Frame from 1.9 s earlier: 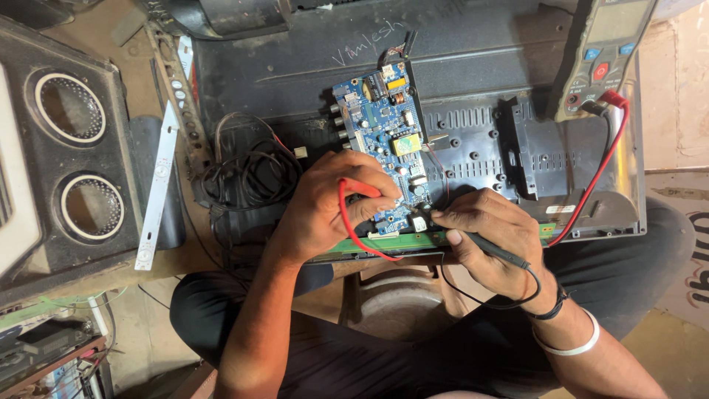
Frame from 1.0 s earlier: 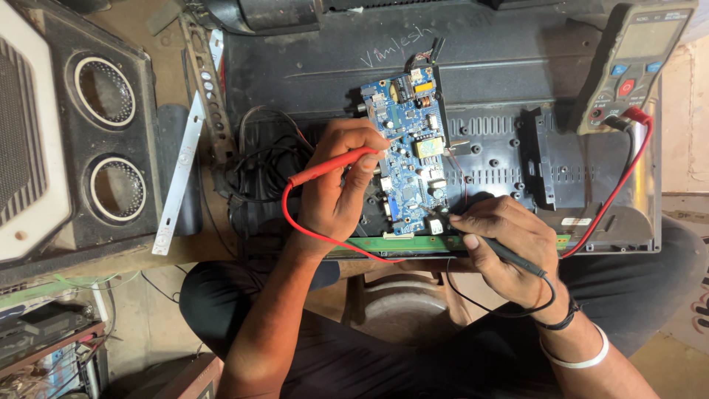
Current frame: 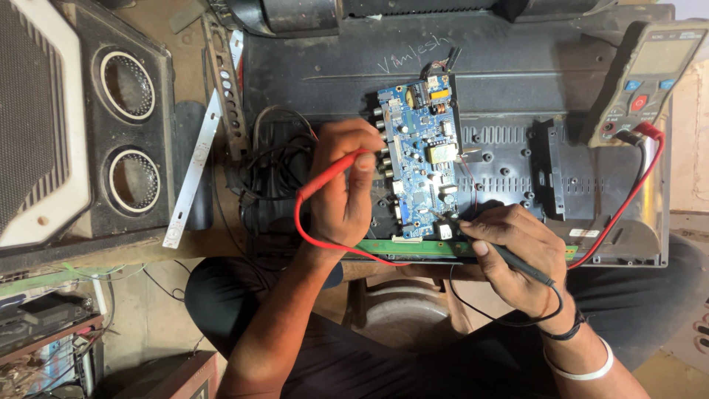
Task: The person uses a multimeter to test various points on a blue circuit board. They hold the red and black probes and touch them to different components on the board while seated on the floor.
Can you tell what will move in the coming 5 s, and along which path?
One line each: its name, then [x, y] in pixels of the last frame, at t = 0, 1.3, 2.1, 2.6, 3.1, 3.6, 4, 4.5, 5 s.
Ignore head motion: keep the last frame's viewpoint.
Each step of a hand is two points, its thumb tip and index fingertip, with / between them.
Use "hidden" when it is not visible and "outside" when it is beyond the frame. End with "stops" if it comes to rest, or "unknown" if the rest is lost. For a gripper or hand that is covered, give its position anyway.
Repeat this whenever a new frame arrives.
red multimeter probe: [335, 171] [362, 163] [370, 163] [382, 175] stops
black multimeter probe: [506, 254] [505, 256] [504, 256] [505, 256] [505, 257] [502, 251] [482, 236] [480, 231] [488, 228]
left hand: [372, 156]/[376, 144] [381, 150]/[388, 118] [399, 166]/[409, 155] [411, 172]/[417, 154] stops
right hand: [472, 239]/[469, 224] [474, 245]/[469, 229] [471, 242]/[469, 226] [471, 241]/[468, 225] [474, 241]/[470, 226] [474, 242]/[470, 222] [466, 237]/[464, 206] [464, 236]/[462, 201] [471, 230]/[464, 198]

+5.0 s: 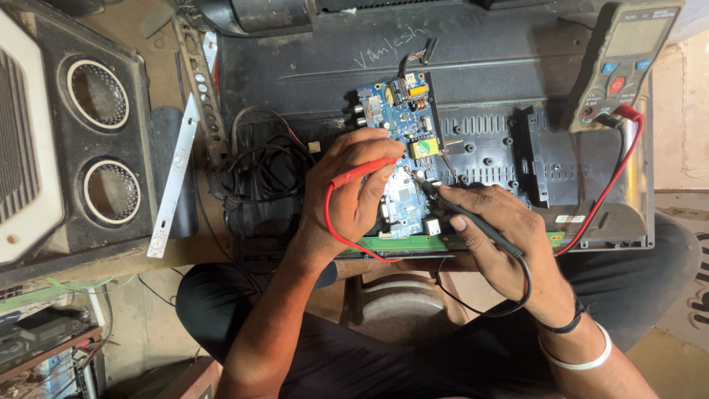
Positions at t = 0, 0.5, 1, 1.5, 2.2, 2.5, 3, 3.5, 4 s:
red multimeter probe: [364, 170] [361, 170] [358, 169] [365, 169] [368, 169] [365, 166] [365, 165] [328, 151] [332, 152]
black multimeter probe: [474, 219] [506, 219] [497, 219] [487, 218] [474, 224] [474, 227] [481, 225] [521, 238] [536, 245]
left hand: [394, 166]/[397, 148] [393, 166]/[395, 148] [392, 166]/[393, 147] [395, 167]/[394, 149] [397, 166]/[398, 148] [396, 164]/[398, 147] [394, 164]/[396, 150] [355, 157]/[372, 143] [361, 156]/[373, 145]
right hand: [457, 222]/[449, 190] [484, 211]/[478, 188] [476, 214]/[468, 191] [467, 212]/[463, 188] [460, 217]/[454, 193] [460, 217]/[452, 191] [464, 217]/[463, 191] [502, 232]/[503, 223] [523, 243]/[518, 237]

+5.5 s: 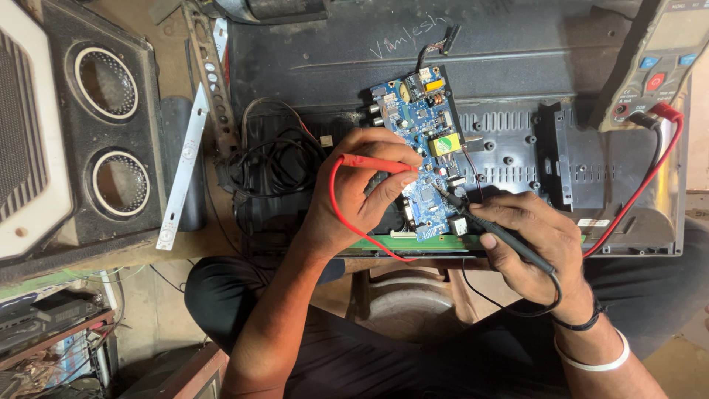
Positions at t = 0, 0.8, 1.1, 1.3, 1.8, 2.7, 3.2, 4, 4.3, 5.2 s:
red multimeter probe: [378, 165] [382, 164] [382, 164] [381, 164] [379, 163] [380, 167] [381, 167] [393, 202] stops
black multimeter probe: [502, 235] [499, 236] [497, 235] [500, 235] [514, 240] [535, 242] [531, 239] [532, 242] [535, 241] [534, 206]
left hand: [415, 177]/[413, 162] [417, 179]/[416, 164] [418, 179]/[414, 164] [418, 180]/[414, 163] [417, 178]/[413, 163] [418, 180]/[414, 166] [418, 181]/[414, 167] [432, 208]/[445, 181] stops
right hand: [480, 234]/[480, 208] [482, 232]/[478, 206] [482, 233]/[479, 206] [483, 233]/[480, 209] [492, 240]/[485, 214] [518, 234]/[506, 220] [513, 231]/[503, 218] [509, 232]/[502, 217] [515, 233]/[504, 218] [559, 209]/[528, 206]

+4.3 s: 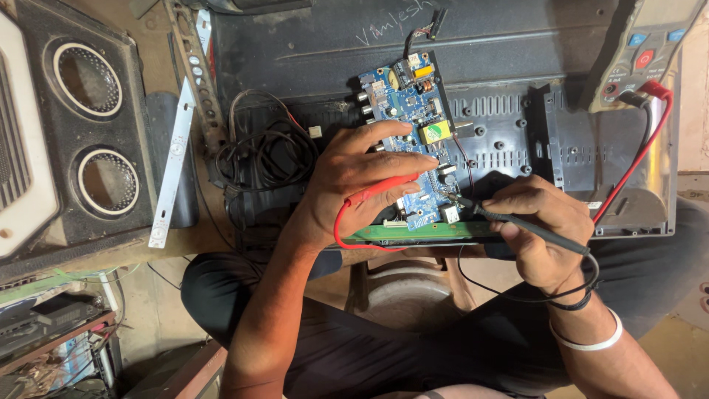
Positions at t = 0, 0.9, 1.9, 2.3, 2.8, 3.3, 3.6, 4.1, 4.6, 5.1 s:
black multimeter probe: [526, 226] [525, 191] [530, 179] stops
right hand: [506, 219]/[495, 204] [549, 193]/[519, 191] [520, 185]/[505, 169] [518, 185]/[505, 173] [525, 184]/[512, 172] [523, 184]/[509, 172] stops

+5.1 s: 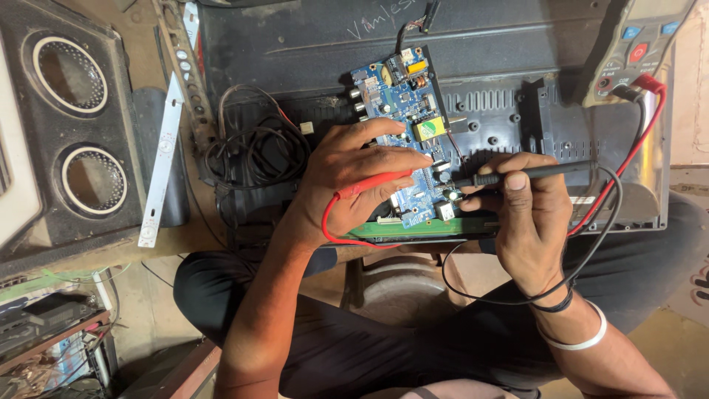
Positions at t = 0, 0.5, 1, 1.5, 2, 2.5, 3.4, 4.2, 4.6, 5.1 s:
red multimeter probe: [373, 182] [372, 179] [374, 181] [372, 183] [322, 150] [361, 170] [368, 179] [368, 179] [347, 167] [344, 163]
left hand: [415, 187]/[423, 160] [413, 184]/[421, 157] [413, 185]/[422, 160] [413, 185]/[423, 160] [369, 143]/[374, 116] [400, 172]/[400, 149] [409, 178]/[414, 153] [409, 179]/[414, 157] [393, 166]/[394, 145] [388, 156]/[389, 136]
right hand: [514, 175]/[501, 167] [515, 179]/[504, 170] [512, 180]/[501, 169] [509, 181]/[497, 167] [503, 181]/[492, 168] stops

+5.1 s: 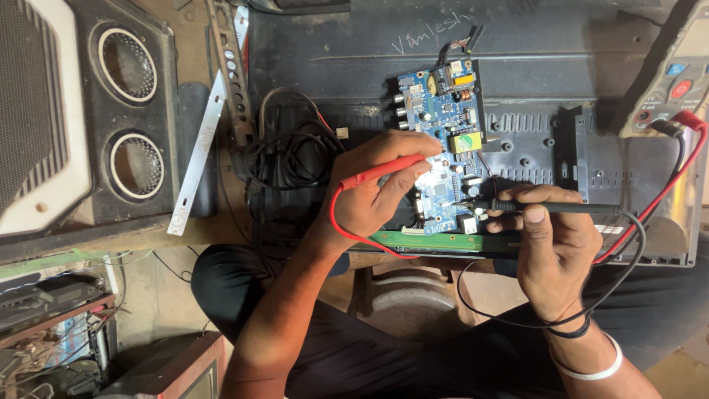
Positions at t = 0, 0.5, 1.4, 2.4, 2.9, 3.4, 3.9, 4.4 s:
red multimeter probe: [383, 170] [388, 175] [389, 176] [386, 156] [398, 152] [403, 156] stops
black multimeter probe: [549, 207] [550, 208] [550, 208] [567, 213] [538, 180] [496, 163] [492, 166] [501, 168]
left hand: [427, 167]/[431, 148] [432, 171]/[438, 154] [432, 175]/[436, 156] [413, 155]/[426, 124] [415, 147]/[419, 113] [419, 145]/[423, 108] [425, 151]/[433, 114] [427, 151]/[433, 115]
right hand: [533, 208]/[523, 196] [529, 208]/[521, 198] [531, 209]/[523, 197] [556, 215]/[536, 205] [561, 211]/[546, 166] [498, 175]/[496, 142] [491, 175]/[492, 140] [499, 179]/[498, 142]

